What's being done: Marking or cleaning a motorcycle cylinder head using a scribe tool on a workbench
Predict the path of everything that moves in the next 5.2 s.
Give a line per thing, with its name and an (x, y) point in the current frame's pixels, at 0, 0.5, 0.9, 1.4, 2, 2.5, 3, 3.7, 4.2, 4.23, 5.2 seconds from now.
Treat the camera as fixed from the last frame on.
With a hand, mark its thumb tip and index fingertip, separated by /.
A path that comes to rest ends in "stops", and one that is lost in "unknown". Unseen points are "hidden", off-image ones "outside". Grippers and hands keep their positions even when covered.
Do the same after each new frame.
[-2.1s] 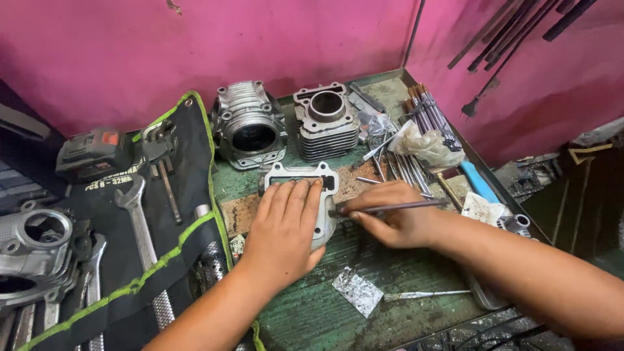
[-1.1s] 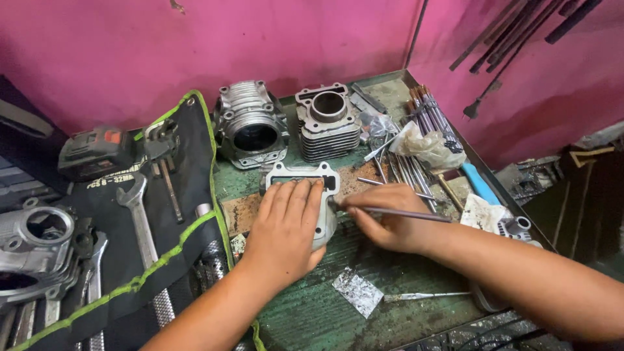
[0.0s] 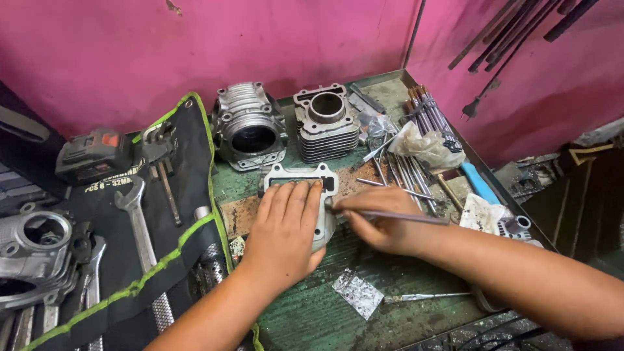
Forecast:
thin purple-handled brush tool: (388, 214) (388, 207) (390, 224) (379, 218) (379, 212) (385, 249) (375, 246) (386, 242) (377, 210) (377, 212) (384, 241)
left hand: (317, 244)/(318, 185) (319, 243)/(317, 186) (332, 250)/(313, 182) (326, 244)/(313, 181) stops
right hand: (346, 212)/(333, 207) (348, 205)/(335, 202) (342, 227)/(331, 218) (334, 226)/(327, 226) (334, 216)/(327, 215) (332, 235)/(325, 229) (329, 237)/(322, 230) (342, 232)/(325, 227) (330, 216)/(323, 215) (329, 217)/(321, 217) (341, 232)/(337, 230)

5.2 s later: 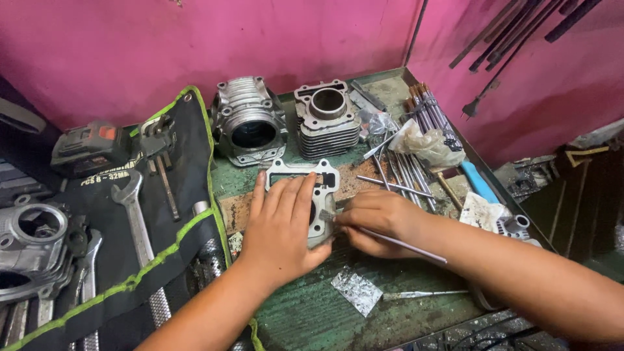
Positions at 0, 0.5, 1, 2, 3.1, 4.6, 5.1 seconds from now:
thin purple-handled brush tool: (386, 238) (374, 234) (393, 216) (400, 188) (398, 223) stops
right hand: (343, 228)/(339, 227) (328, 224)/(324, 217) (350, 214)/(340, 216) (358, 190)/(356, 188) (351, 220)/(352, 221) (347, 212)/(342, 212) (351, 213)/(342, 214)

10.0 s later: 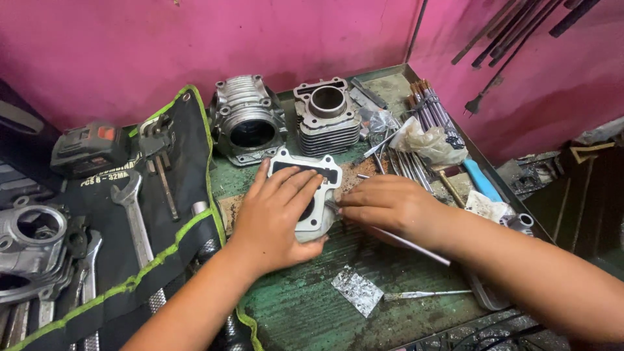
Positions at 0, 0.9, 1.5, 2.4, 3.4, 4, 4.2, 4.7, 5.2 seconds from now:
thin purple-handled brush tool: (390, 235) (395, 231) (392, 245) (388, 254) (393, 236) (395, 234) (396, 237) (397, 226) (397, 230)
right hand: (351, 218)/(343, 214) (346, 220)/(337, 223) (347, 233)/(336, 235) (341, 234)/(333, 233) (352, 211)/(340, 214) (354, 216)/(343, 219) (352, 225)/(342, 225) (355, 211)/(346, 213) (354, 219)/(346, 223)

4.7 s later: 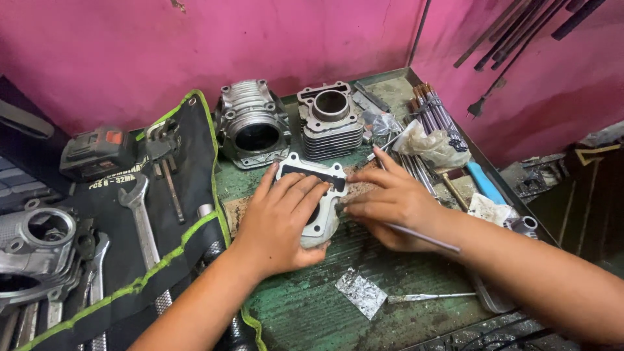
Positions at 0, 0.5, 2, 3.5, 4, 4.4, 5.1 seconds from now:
thin purple-handled brush tool: (400, 228) (400, 232) (401, 251) (398, 265) (397, 262) (394, 270) (395, 260)
right hand: (358, 214)/(349, 215) (357, 221)/(349, 226) (356, 238)/(342, 238) (349, 249)/(338, 253) (352, 240)/(337, 244) (346, 249)/(334, 254) (346, 237)/(336, 242)

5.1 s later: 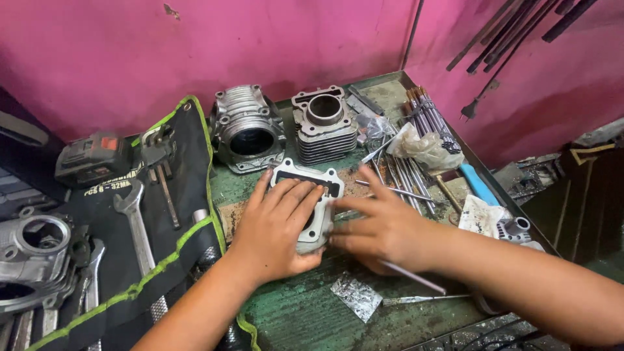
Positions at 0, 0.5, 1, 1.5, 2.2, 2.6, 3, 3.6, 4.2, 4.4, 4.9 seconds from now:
thin purple-handled brush tool: (388, 264) (392, 244) (401, 227) (398, 225) (393, 205) (400, 197) (400, 195) (389, 210) (392, 221) (392, 234) (392, 234)
left hand: (320, 249)/(321, 189) (322, 249)/(321, 188) (321, 262)/(315, 189) (308, 249)/(303, 184) (341, 263)/(317, 202) (312, 275)/(298, 177) (329, 270)/(292, 195) (335, 255)/(302, 182) (323, 268)/(315, 187) (322, 270)/(319, 189) (313, 273)/(326, 197)
right hand: (339, 242)/(330, 246) (349, 225)/(341, 226) (356, 216)/(352, 206) (359, 213)/(353, 202) (352, 202)/(346, 195) (357, 196)/(356, 198) (360, 199)/(354, 194) (346, 211)/(338, 205) (343, 220)/(335, 217) (341, 233)/(331, 229) (343, 242)/(334, 237)

